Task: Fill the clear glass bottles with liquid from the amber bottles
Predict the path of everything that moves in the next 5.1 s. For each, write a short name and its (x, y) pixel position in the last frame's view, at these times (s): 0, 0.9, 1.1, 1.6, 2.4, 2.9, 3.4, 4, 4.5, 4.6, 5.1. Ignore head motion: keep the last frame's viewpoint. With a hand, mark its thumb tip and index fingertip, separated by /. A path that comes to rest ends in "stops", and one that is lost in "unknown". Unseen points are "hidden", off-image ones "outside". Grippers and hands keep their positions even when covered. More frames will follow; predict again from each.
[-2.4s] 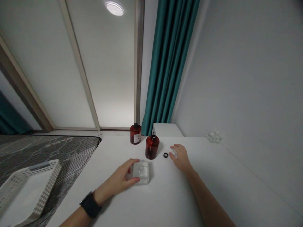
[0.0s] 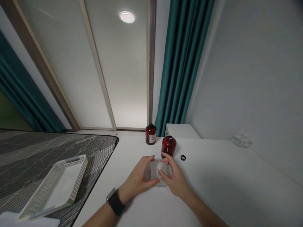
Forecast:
square clear glass bottle: (159, 173) (163, 172) (164, 171) stops
translucent dispenser top with tube: (161, 167) (165, 164) (166, 164) stops
left hand: (157, 179)/(157, 157) (162, 179)/(166, 158) (162, 179)/(167, 156) (164, 176)/(166, 157) stops
right hand: (161, 170)/(161, 154) (164, 167)/(163, 159) (164, 167)/(165, 158) (166, 165)/(168, 153) (165, 166)/(166, 151) (166, 167)/(166, 154) (165, 166)/(164, 156) (165, 166)/(165, 150) stops

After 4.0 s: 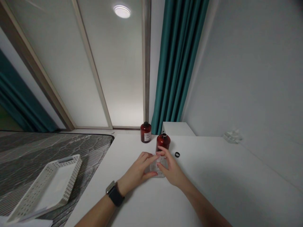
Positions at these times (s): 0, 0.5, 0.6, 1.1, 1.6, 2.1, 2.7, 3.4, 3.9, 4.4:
left hand: (157, 174)/(161, 156) (157, 174)/(160, 156) (157, 174)/(160, 156) (157, 174)/(161, 156) (157, 174)/(161, 156) (157, 174)/(160, 156) (157, 174)/(161, 156) (157, 174)/(160, 156) (158, 174)/(160, 156) (157, 174)/(154, 151)

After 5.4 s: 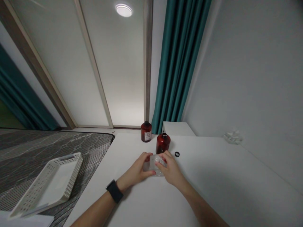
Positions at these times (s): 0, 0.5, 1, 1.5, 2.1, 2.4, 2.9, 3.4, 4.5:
square clear glass bottle: (157, 166) (157, 166) (156, 167) (156, 168) (156, 166) (150, 160) (145, 152) stops
translucent dispenser top with tube: (158, 160) (158, 161) (157, 161) (157, 161) (156, 161) (150, 155) (144, 147) stops
amber bottle: (163, 144) (163, 144) (163, 144) (163, 144) (163, 144) (163, 144) (163, 144) (163, 146) (163, 162)
left hand: (156, 173)/(155, 156) (156, 174)/(155, 157) (154, 173)/(156, 154) (153, 173)/(155, 155) (153, 174)/(153, 157) (146, 165)/(147, 151) (142, 157)/(141, 144) (141, 156)/(140, 144) (154, 164)/(153, 150)
right hand: (157, 162)/(156, 161) (157, 162)/(156, 162) (161, 166)/(156, 156) (159, 167)/(154, 156) (174, 151)/(173, 155) (175, 152)/(174, 154) (174, 152)/(175, 142) (160, 147)/(170, 130) (181, 151)/(178, 144)

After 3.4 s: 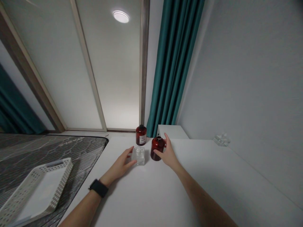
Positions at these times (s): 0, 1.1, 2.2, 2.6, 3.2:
amber bottle: (157, 149) (157, 165) (157, 167) stops
small black bottle cap: (171, 157) (171, 157) (171, 151) (166, 151) (159, 155)
left hand: (136, 160)/(135, 147) (149, 167)/(147, 153) (155, 176)/(152, 155) stops
right hand: (155, 151)/(164, 134) (175, 154)/(172, 147) (172, 148)/(169, 149) (167, 151)/(168, 153) (160, 157)/(158, 157)

